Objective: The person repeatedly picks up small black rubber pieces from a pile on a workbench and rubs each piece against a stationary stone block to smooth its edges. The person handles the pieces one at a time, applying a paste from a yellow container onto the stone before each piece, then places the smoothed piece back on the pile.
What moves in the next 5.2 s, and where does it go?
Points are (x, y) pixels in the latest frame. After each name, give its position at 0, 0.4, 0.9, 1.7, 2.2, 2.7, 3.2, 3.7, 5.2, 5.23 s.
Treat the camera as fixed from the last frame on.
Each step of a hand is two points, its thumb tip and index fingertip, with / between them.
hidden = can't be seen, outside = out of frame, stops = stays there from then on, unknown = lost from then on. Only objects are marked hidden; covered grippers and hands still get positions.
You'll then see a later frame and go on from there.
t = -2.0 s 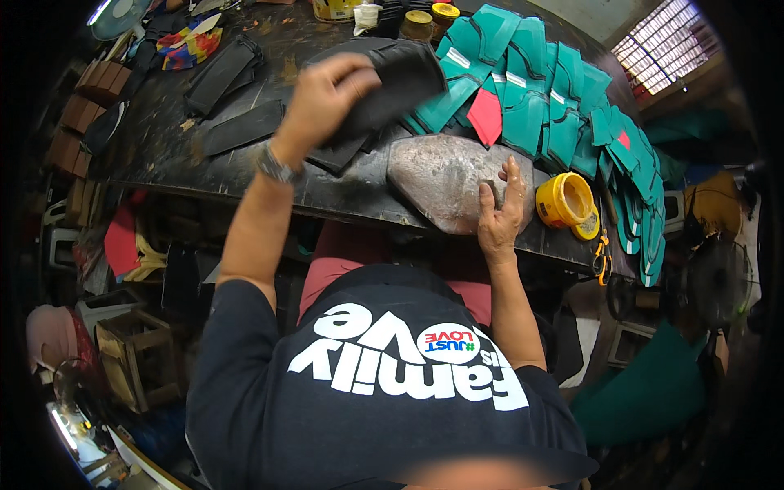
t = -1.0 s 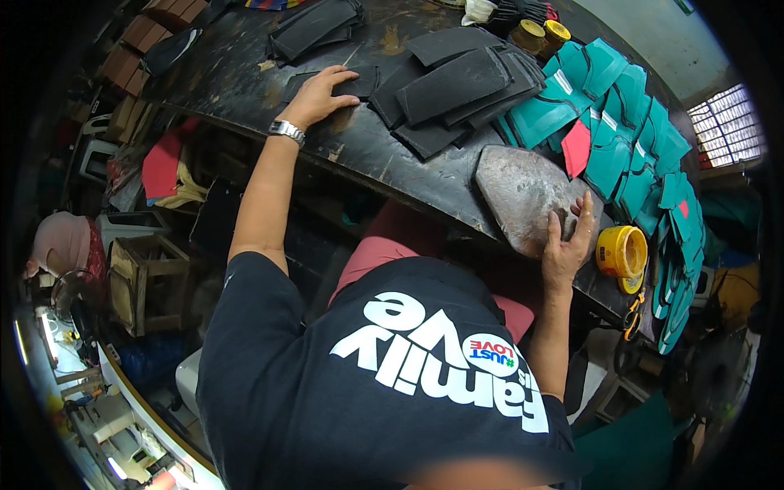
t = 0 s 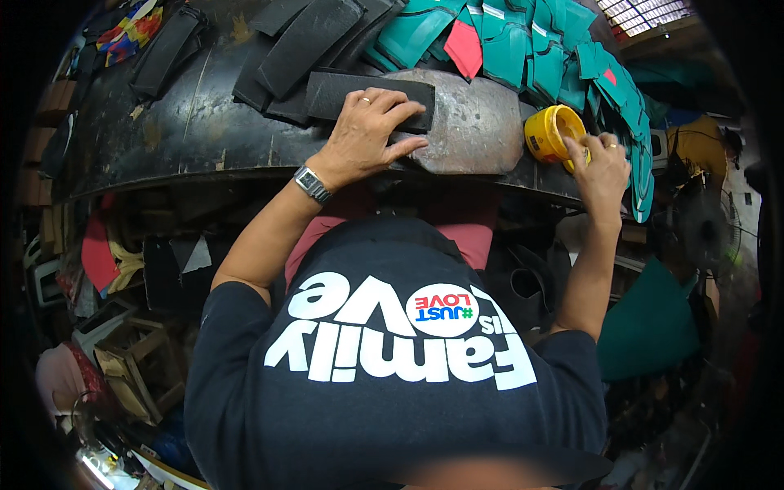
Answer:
black rubber piece: (370, 99) (371, 102) (370, 102) (375, 112) (396, 88) (383, 118) (380, 118) (383, 117) (291, 13) (291, 13)
left hand: (419, 143)/(424, 110) (417, 126)/(418, 106) (409, 122)/(414, 103) (384, 107)/(374, 79) (392, 98)/(415, 87) (416, 152)/(429, 122) (416, 151)/(424, 119) (409, 129)/(412, 101) (257, 1)/outside (242, 6)/outside
right hand: (565, 137)/(582, 139) (459, 125)/(451, 102) (432, 125)/(429, 97) (552, 130)/(564, 128) (567, 121)/(576, 121) (458, 139)/(459, 118) (439, 146)/(439, 119) (432, 173)/(436, 145) (441, 130)/(460, 93) (441, 130)/(459, 93)

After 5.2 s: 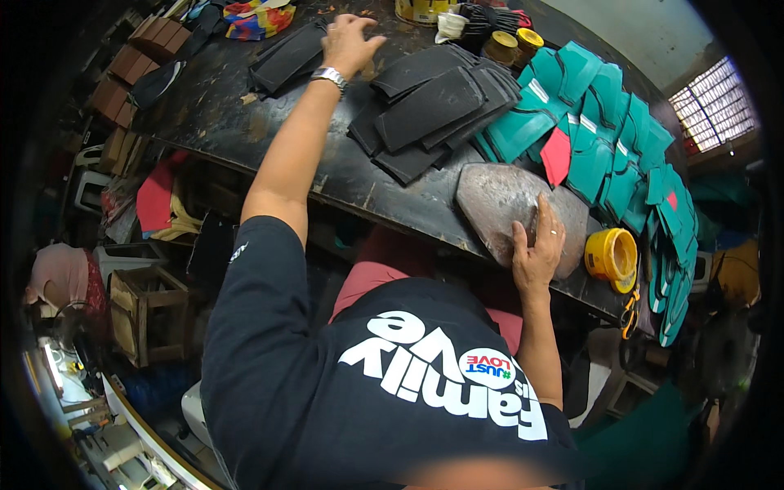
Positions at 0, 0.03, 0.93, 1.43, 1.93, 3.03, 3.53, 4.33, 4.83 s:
stack of black rubber pieces: (289, 59) (289, 59) (307, 92) (303, 98) (314, 112) stops
black rubber piece: hidden hidden hidden (293, 85) (291, 63) (471, 201) stops
left hand: (387, 43)/(375, 24) (372, 42)/(358, 20) (322, 90)/(297, 70) (317, 93)/(300, 62) (288, 69)/(284, 57) (499, 228)/(507, 205) (496, 222)/(507, 194) stops
right hand: (517, 225)/(542, 197) (516, 225)/(541, 197) (512, 228)/(542, 197) (513, 223)/(545, 194) (621, 244)/(626, 232) (521, 232)/(527, 214) (511, 218)/(521, 195) (532, 242)/(528, 229) (519, 220)/(524, 199)

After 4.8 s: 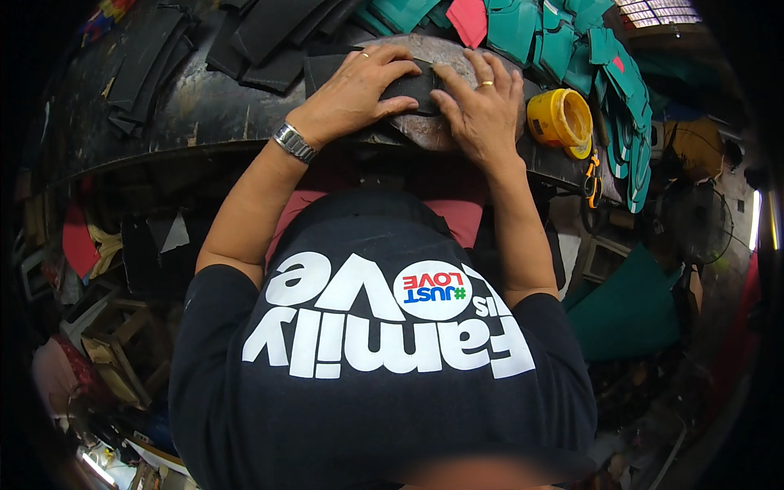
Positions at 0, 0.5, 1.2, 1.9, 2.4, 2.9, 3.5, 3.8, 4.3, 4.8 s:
black rubber piece: (371, 82) (373, 82) (375, 79) (371, 82) (371, 83) (369, 84) (366, 83) (368, 88) outside outside
left hand: (409, 103)/(417, 69) (411, 100)/(415, 69) (395, 89)/(401, 47) (412, 118)/(408, 94) (417, 103)/(416, 79) (415, 102)/(414, 79) (399, 91)/(403, 60) (400, 93)/(401, 60) outside outside
right hand: (438, 94)/(439, 69) (423, 152)/(426, 118) (510, 87)/(523, 62) (570, 110)/(583, 125) (454, 117)/(449, 90) (433, 118)/(433, 82) (429, 124)/(433, 89) (428, 111)/(437, 81) (487, 105)/(506, 81) (473, 107)/(506, 81)

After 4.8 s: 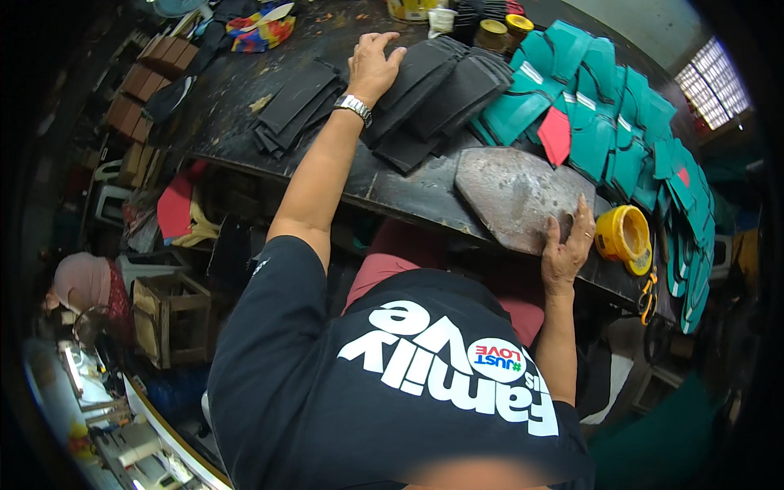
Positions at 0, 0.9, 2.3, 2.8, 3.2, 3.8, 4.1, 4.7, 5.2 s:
black rubber piece: hidden (393, 109) (479, 180) (478, 179) (479, 180) (479, 180) (478, 176) (483, 180) (497, 145)
left hand: (400, 53)/(391, 38) (389, 114)/(410, 92) (505, 206)/(515, 184) (503, 207)/(509, 188) (502, 206)/(509, 188) (501, 206)/(509, 188) (500, 205)/(509, 186) (492, 185)/(502, 161) (495, 155)/(512, 147)
right hand: (551, 218)/(579, 197) (550, 215)/(579, 194) (536, 237)/(543, 215) (515, 227)/(524, 198) (510, 249)/(516, 225) (502, 248)/(515, 226) (507, 211)/(524, 187) (616, 215)/(627, 207) (635, 218)/(648, 225)

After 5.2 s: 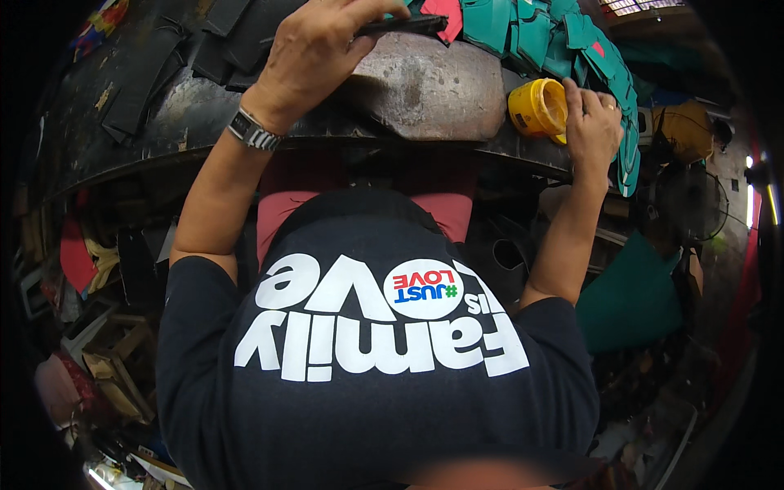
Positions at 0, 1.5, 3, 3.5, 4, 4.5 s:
black rubber piece: (374, 27) (355, 81) outside outside hidden hidden
black rubber piece: hidden hidden hidden (149, 70) (150, 60) (353, 75)
left hand: (372, 40)/(393, 25) (384, 96)/(384, 82) outside (170, 58)/(160, 44) (136, 52)/(132, 45) (364, 90)/(385, 69)
right hand: (555, 87)/(571, 94) (415, 124)/(413, 94) (436, 88)/(460, 54) (449, 92)/(474, 54) (542, 102)/(551, 98) (558, 97)/(571, 106)

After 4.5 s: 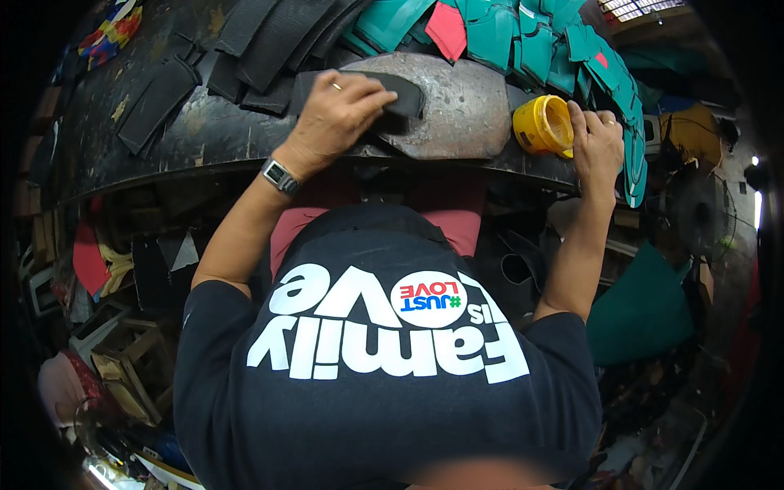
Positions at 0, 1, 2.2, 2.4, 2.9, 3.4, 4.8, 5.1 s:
black rubber piece: (361, 96) (355, 96) (354, 98) (354, 97) (356, 98) (382, 59) (364, 101) (366, 100)
left hand: (373, 111)/(392, 90) (406, 128)/(406, 105) (397, 114)/(398, 103) (395, 111)/(398, 96) (387, 98)/(382, 72) (384, 78)/(404, 65) (404, 122)/(403, 97) (401, 115)/(401, 97)
right hand: (561, 111)/(575, 119) (413, 111)/(416, 83) (407, 127)/(417, 95) (400, 112)/(414, 81) (385, 176)/(410, 132) (533, 121)/(550, 114) (423, 135)/(423, 101) (419, 173)/(413, 138)

